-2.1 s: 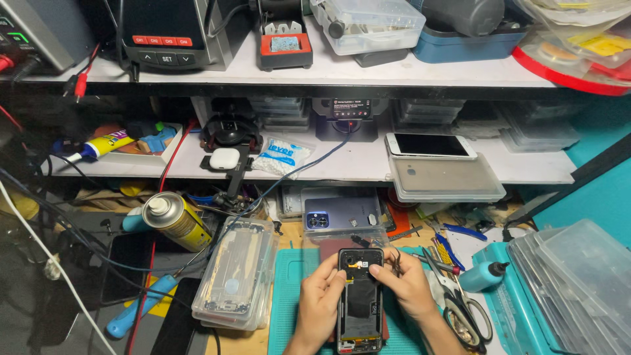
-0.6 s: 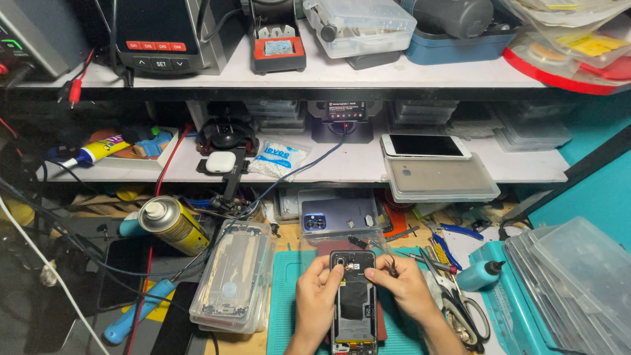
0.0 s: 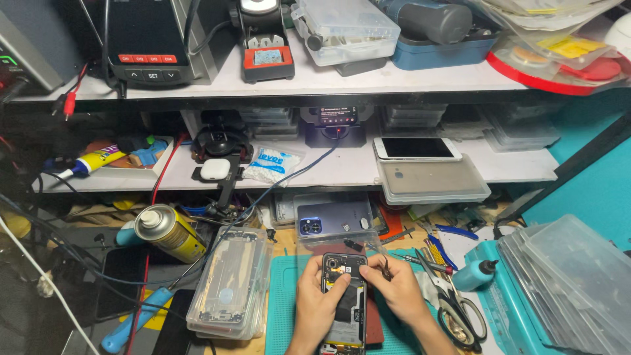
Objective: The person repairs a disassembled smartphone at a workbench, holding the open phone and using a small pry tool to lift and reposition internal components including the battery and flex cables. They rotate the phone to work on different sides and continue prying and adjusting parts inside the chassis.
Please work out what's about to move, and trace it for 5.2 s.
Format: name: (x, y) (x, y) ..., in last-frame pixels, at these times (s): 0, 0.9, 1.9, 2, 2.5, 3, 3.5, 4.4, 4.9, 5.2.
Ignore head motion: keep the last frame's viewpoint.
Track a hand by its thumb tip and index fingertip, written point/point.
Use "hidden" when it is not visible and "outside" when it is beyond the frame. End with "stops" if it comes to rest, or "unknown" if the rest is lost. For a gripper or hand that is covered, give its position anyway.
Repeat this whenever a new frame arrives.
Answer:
disassembled smartphone: (344, 304) (353, 300) (303, 295) (303, 296) (304, 294) (305, 294) (313, 307) (320, 300) (331, 284) (334, 284)
brass-capped precision screwdriver: hidden hidden (397, 308) (397, 308) (397, 308) (386, 296) (374, 240) (353, 230) (375, 239) (379, 239)
thin metal tweezers: (386, 270) (402, 263) (392, 305) (392, 308) (385, 318) stops
left hand: (347, 276)/(339, 262) (358, 270)/(352, 255) (297, 265)/(289, 254) (295, 266)/(287, 256) (296, 264)/(287, 256) (298, 264)/(290, 255) (313, 278)/(307, 266) (313, 273)/(305, 251) (325, 252)/(314, 229) (328, 255)/(313, 235)
right hand: (364, 271)/(361, 273) (374, 260)/(373, 272) (383, 286)/(387, 290) (383, 284)/(388, 285) (379, 300)/(391, 295) (392, 300)/(399, 289) (399, 242)/(401, 238) (373, 228)/(369, 226) (392, 231)/(387, 232) (395, 232)/(389, 232)

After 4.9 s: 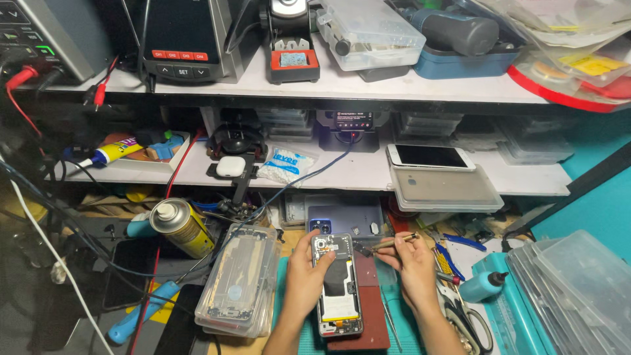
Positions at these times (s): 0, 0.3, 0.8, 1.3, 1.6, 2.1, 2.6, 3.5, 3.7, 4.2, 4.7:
disassembled smartphone: (336, 286) (339, 287) (340, 287) (347, 298) stops
brass-capped precision screwdriver: (393, 243) (396, 243) (394, 244) (395, 244) (396, 244) (379, 251) (380, 253) (384, 242) (386, 241) (375, 237) (339, 236)
left hand: (332, 254)/(322, 231) (334, 257)/(320, 237) (337, 256)/(320, 233) (343, 270)/(328, 245) (343, 267)/(328, 243) (351, 279)/(343, 267) (348, 276)/(346, 272) (348, 277)/(345, 276) (350, 276)/(346, 275) (342, 280)/(331, 259) (338, 269)/(323, 242)
right hand: (400, 237)/(394, 237) (402, 239)/(396, 238) (402, 239)/(399, 236) (404, 238)/(399, 237) (405, 239)/(399, 236) (393, 250)/(388, 243) (388, 258)/(385, 250) (377, 267)/(377, 258) (372, 270)/(375, 252) (375, 265)/(382, 235) (361, 266)/(367, 234)

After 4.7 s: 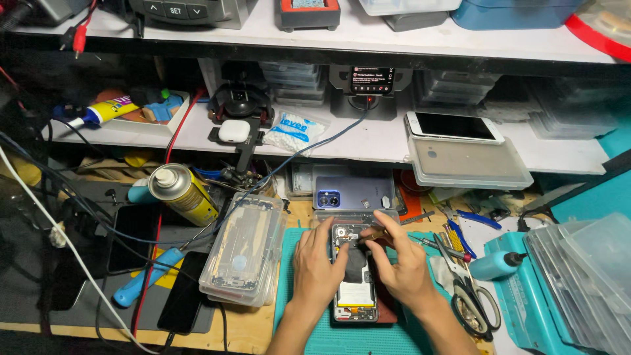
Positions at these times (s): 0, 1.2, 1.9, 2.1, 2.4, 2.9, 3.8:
brass-capped precision screwdriver: (379, 235) hidden hidden hidden hidden hidden (405, 211)
right hand: (370, 243)/(378, 212) (356, 242)/(352, 214) (358, 239)/(362, 215) (358, 242)/(356, 221) (360, 244)/(354, 220) (359, 248)/(356, 220) (396, 216)/(397, 207)

